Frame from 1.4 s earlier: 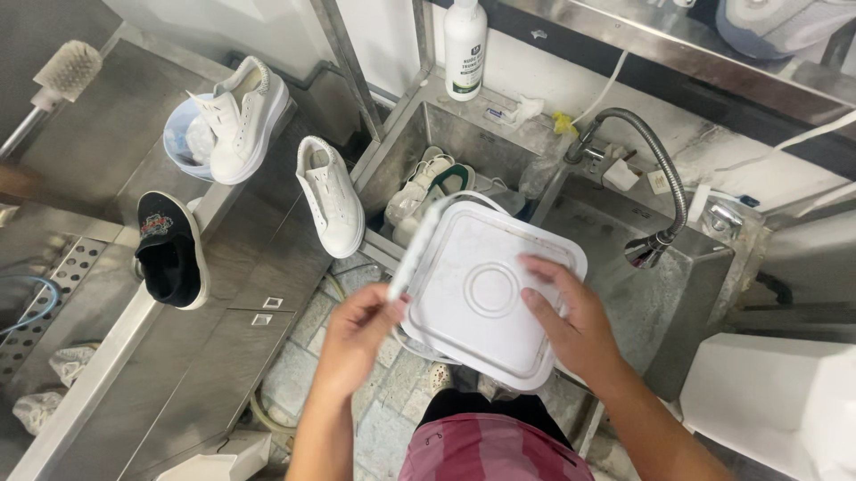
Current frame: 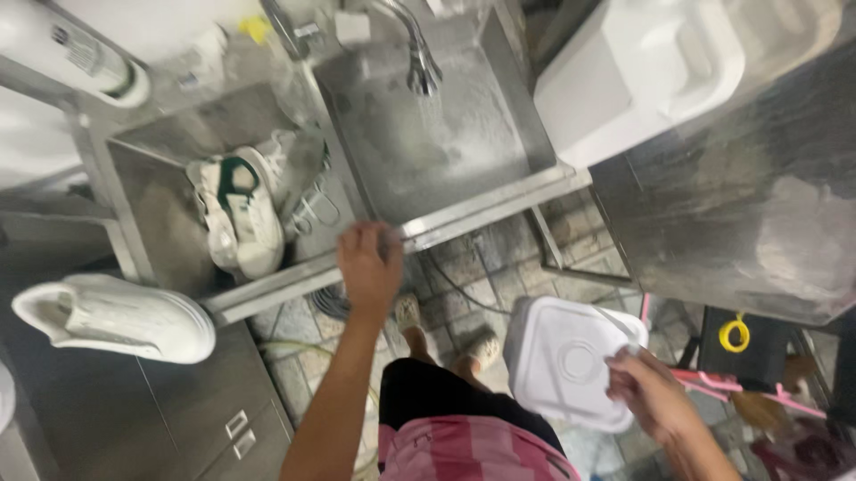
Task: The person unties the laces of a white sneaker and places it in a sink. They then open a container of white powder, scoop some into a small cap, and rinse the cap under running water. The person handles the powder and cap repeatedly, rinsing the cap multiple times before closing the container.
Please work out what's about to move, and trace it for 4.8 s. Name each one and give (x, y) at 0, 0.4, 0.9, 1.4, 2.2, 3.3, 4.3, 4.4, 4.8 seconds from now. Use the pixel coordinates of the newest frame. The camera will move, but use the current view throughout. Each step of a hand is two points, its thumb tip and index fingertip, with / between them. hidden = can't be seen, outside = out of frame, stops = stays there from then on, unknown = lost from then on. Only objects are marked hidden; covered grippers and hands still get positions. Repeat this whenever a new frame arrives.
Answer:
white square lidded plastic tub: (576, 362) (533, 307) (517, 281) (521, 258) stops
left hand: (401, 243)/(391, 235) (400, 215)/(383, 211) (392, 224)/(376, 213) (398, 223)/(373, 206) (405, 206)/(367, 200) (406, 209)/(370, 204) stops
right hand: (617, 366)/(625, 370) (545, 310)/(551, 314) (519, 277)/(522, 281) (509, 216)/(499, 219) (413, 170)/(410, 139) (471, 179)/(463, 163) (453, 164)/(451, 155) (443, 168)/(442, 158) (465, 196)/(462, 191)

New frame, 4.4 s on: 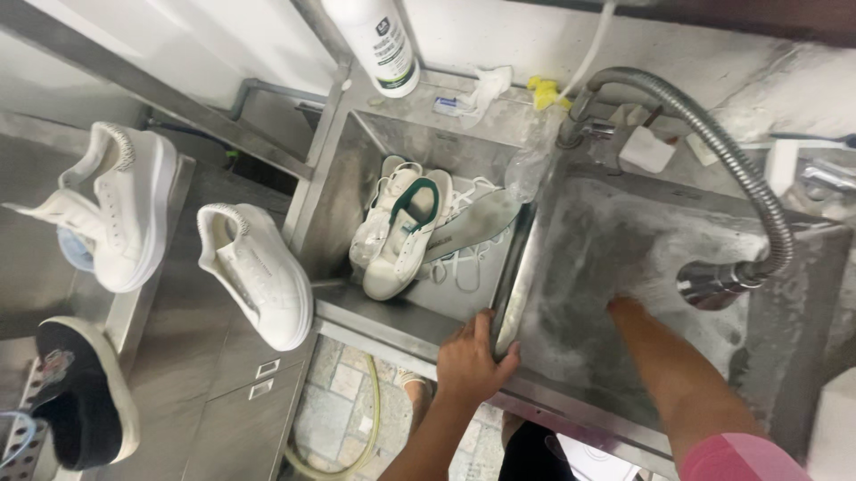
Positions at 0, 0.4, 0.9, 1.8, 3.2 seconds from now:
left hand: (515, 346)/(488, 314) (512, 346)/(486, 315) (513, 348)/(487, 318) (650, 270)/(655, 280) (588, 237)/(595, 247)
right hand: (581, 298)/(587, 287) (583, 346)/(583, 336) (573, 293)/(576, 289) (672, 275)/(646, 270) (611, 237)/(601, 246)

